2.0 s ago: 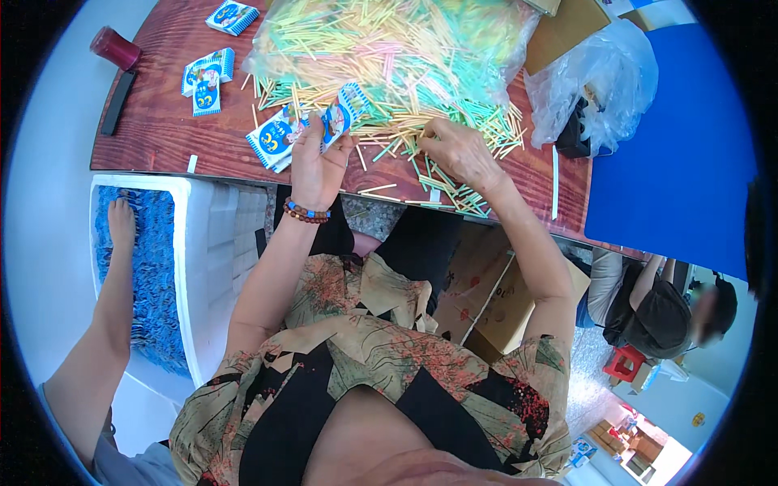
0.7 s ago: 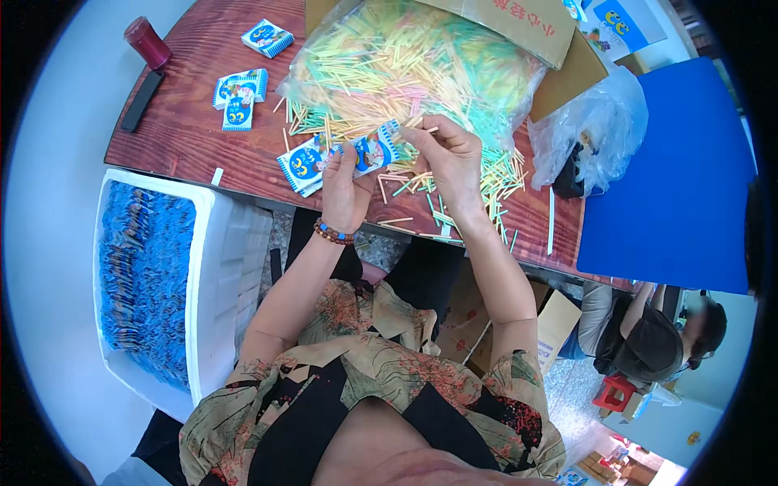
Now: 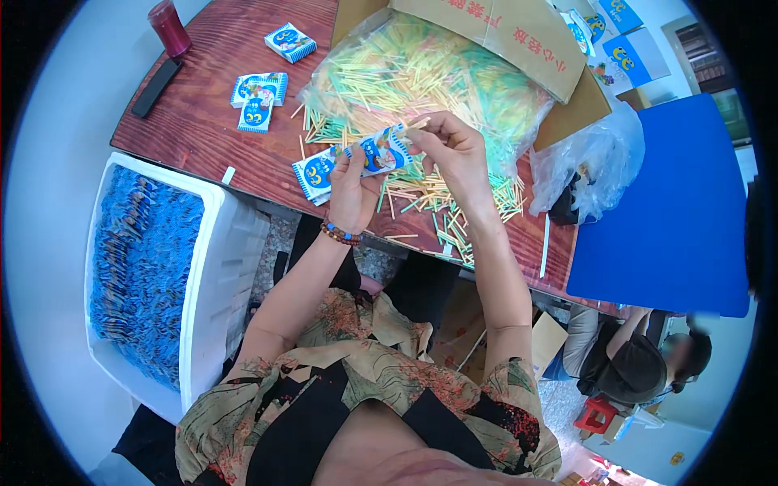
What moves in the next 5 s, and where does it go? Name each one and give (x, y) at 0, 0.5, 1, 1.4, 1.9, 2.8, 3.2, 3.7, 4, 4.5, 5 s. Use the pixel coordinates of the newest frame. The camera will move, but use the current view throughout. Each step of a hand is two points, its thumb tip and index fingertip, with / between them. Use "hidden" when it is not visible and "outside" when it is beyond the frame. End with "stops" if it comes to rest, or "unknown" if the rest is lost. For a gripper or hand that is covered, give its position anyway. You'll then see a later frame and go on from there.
blue and white candy packet: (381, 152) (364, 141) (346, 124) (303, 108) (275, 104) (253, 110) stops
blue and white candy packet: (317, 173) (317, 173) (317, 173) (317, 173) (317, 173) (322, 166) (331, 158) (318, 139) (339, 148) (392, 186) (403, 199)
left hand: (355, 146)/(371, 140) (333, 138)/(347, 128) (303, 135)/(309, 118) (238, 125)/(241, 118) (224, 107)/(210, 106) (305, 156)/(288, 149) (330, 146)/(322, 145) (313, 126)/(309, 125) (346, 139)/(345, 132) (403, 169)/(406, 162) (421, 179)/(426, 176)
right hand: (418, 131)/(414, 129) (389, 126)/(370, 106) (331, 118)/(327, 109) (273, 96)/(273, 94) (246, 81)/(253, 79) (348, 137)/(348, 131) (378, 151)/(376, 143) (379, 131)/(378, 123) (377, 146)/(372, 143) (434, 183)/(430, 178) (458, 195)/(449, 198)

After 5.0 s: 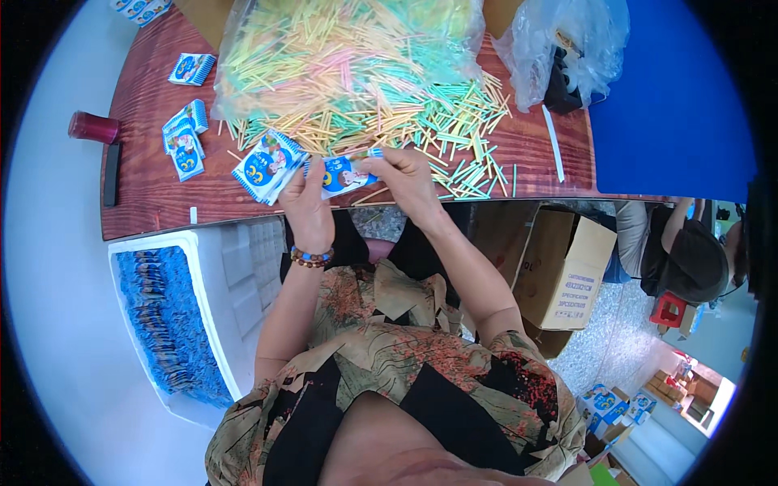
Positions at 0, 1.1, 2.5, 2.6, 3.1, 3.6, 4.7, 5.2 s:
blue and white candy packet: (345, 174) (365, 175) (395, 133) (411, 121) (348, 91) (353, 129) (355, 117) (364, 128)
bunch of mostly green candy sticks: hidden hidden (442, 122) (438, 120) (417, 113) (421, 90) hidden hidden
left hand: (315, 164)/(321, 156) (337, 158)/(351, 166) (367, 116)/(386, 119) (383, 94)/(403, 101) (319, 89)/(342, 90) (311, 125)/(330, 129) (319, 125)/(339, 121) (325, 136)/(345, 135)
right hand: (366, 162)/(361, 169) (455, 100)/(463, 82) (440, 126)/(427, 126) (429, 138)/(418, 139) (410, 108)/(396, 112) (417, 83)/(398, 71) (444, 89)/(426, 96) (464, 151)/(458, 141)

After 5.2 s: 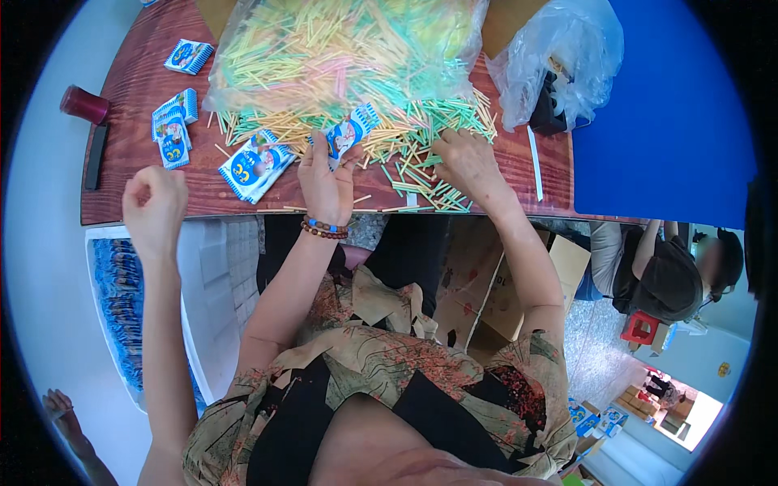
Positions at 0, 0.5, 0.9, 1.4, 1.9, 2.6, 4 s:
blue and white candy packet: (349, 131) (339, 135) (337, 137) (318, 140) (301, 127) (315, 131) (310, 142)
small bunch of pastel candy sticks: hidden (421, 146) (382, 106) hidden hidden hidden hidden
small bunch of pastel candy sticks: hidden hidden hidden hidden hidden (397, 174) (297, 130)
left hand: (312, 135)/(332, 135) (294, 139)/(315, 140) (283, 143)/(303, 142) (255, 149)/(274, 138) (230, 151)/(246, 136) (263, 137)/(273, 127) (246, 148)/(263, 142)
right hand: (447, 160)/(442, 150) (428, 148)/(428, 142) (394, 104)/(394, 102) (304, 135)/(306, 122) (276, 130)/(276, 108) (399, 168)/(399, 164) (301, 127)/(300, 121)

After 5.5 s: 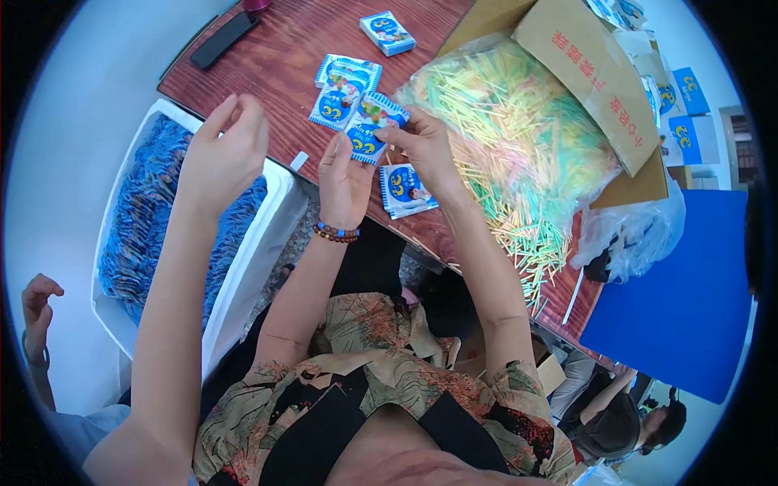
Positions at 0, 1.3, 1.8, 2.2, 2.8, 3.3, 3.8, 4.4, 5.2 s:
blue and white candy packet: (373, 126) (334, 95) stops
blue and white candy packet: (405, 185) (399, 147) (448, 186) (462, 206) (474, 217) (484, 226) (486, 229) (483, 227) (547, 191)
bunch of yellow and green candy sticks: hidden hidden hidden hidden hidden hidden hidden (578, 245) (550, 235)
left hand: (325, 123)/(342, 110) (417, 154)/(416, 154) (482, 200)/(483, 191) (503, 213)/(506, 204) (513, 214)/(519, 218) (526, 229)/(529, 236) (528, 232)/(532, 237) (521, 228)/(525, 234) (585, 191)/(581, 199)
right hand: (376, 129)/(378, 119) (489, 179)/(486, 175) (515, 214)/(514, 213) (525, 230)/(521, 227) (536, 258)/(547, 241) (568, 261)/(570, 252) (571, 251)/(575, 239) (574, 250)/(577, 243) (551, 222)/(541, 226)

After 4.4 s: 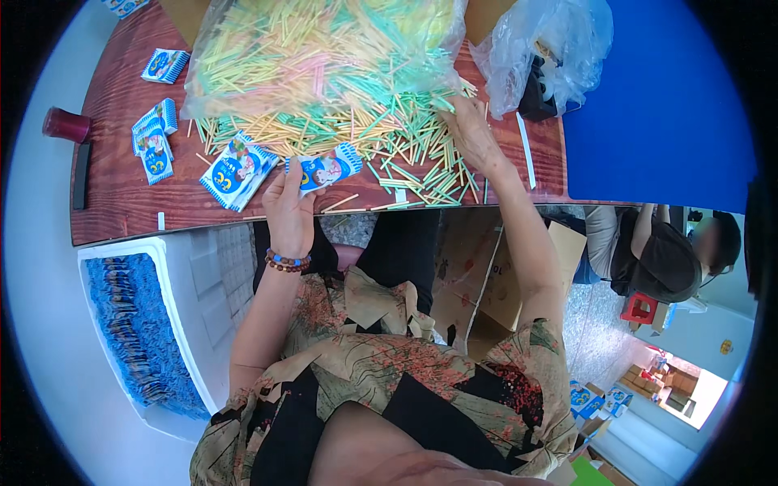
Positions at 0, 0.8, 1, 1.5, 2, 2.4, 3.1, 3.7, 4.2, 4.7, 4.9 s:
blue and white candy packet: (326, 168) (329, 77) (302, 59) (240, 69) (225, 137) (219, 148) (212, 140) (148, 166) (101, 188) (111, 198) (113, 205)
bunch of yellow and green candy sticks: (446, 106) (328, 142) (317, 110) (281, 110) (251, 81) (235, 99) (192, 105) hidden hidden hidden hidden
left hand: (290, 164)/(307, 163) (295, 54)/(313, 65) (267, 54)/(287, 56) (215, 98)/(249, 83) (198, 141)/(216, 132) (192, 152)/(208, 143) (194, 153)/(210, 130) (148, 170)/(164, 138) (108, 203)/(114, 171) (123, 231)/(119, 222) (162, 210)/(149, 211)
right hand: (445, 116)/(444, 105) (306, 129)/(309, 141) (307, 102)/(302, 120) (277, 107)/(259, 123) (230, 76)/(208, 71) (204, 106)/(193, 94) (181, 128)/(191, 81) (162, 159)/(158, 132) (112, 171)/(117, 169) (112, 180)/(121, 179) (119, 163)/(125, 159)

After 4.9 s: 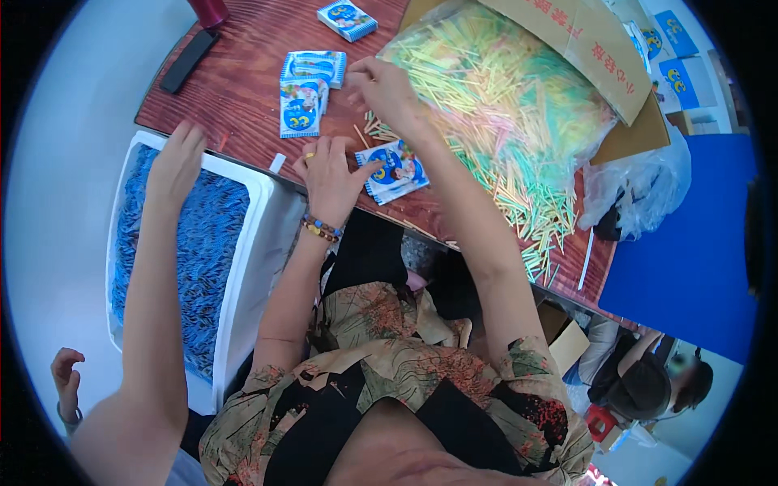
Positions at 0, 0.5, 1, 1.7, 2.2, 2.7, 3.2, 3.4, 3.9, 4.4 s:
blue and white candy packet: (390, 166) (385, 141) (445, 175) (473, 194) (462, 193) (465, 193) (463, 195) (461, 195) (516, 156) (486, 131)
bunch of mostly green candy sticks: hidden hidden hidden hidden hidden hidden (575, 197) (578, 199) (567, 219) (566, 192)
left hand: (371, 157)/(350, 147) (407, 148)/(403, 139) (496, 180)/(496, 174) (520, 196)/(528, 200) (512, 195)/(520, 201) (521, 194)/(527, 199) (513, 191)/(520, 202) (508, 192)/(515, 201) (562, 162)/(566, 165) (527, 146)/(537, 146)
right hand: (352, 78)/(351, 79) (457, 138)/(453, 129) (523, 199)/(519, 195) (549, 239)/(555, 224) (590, 232)/(591, 225) (581, 202)/(586, 189) (580, 204)/(580, 193) (581, 209)/(582, 197) (573, 207)/(564, 203) (571, 183)/(561, 177)

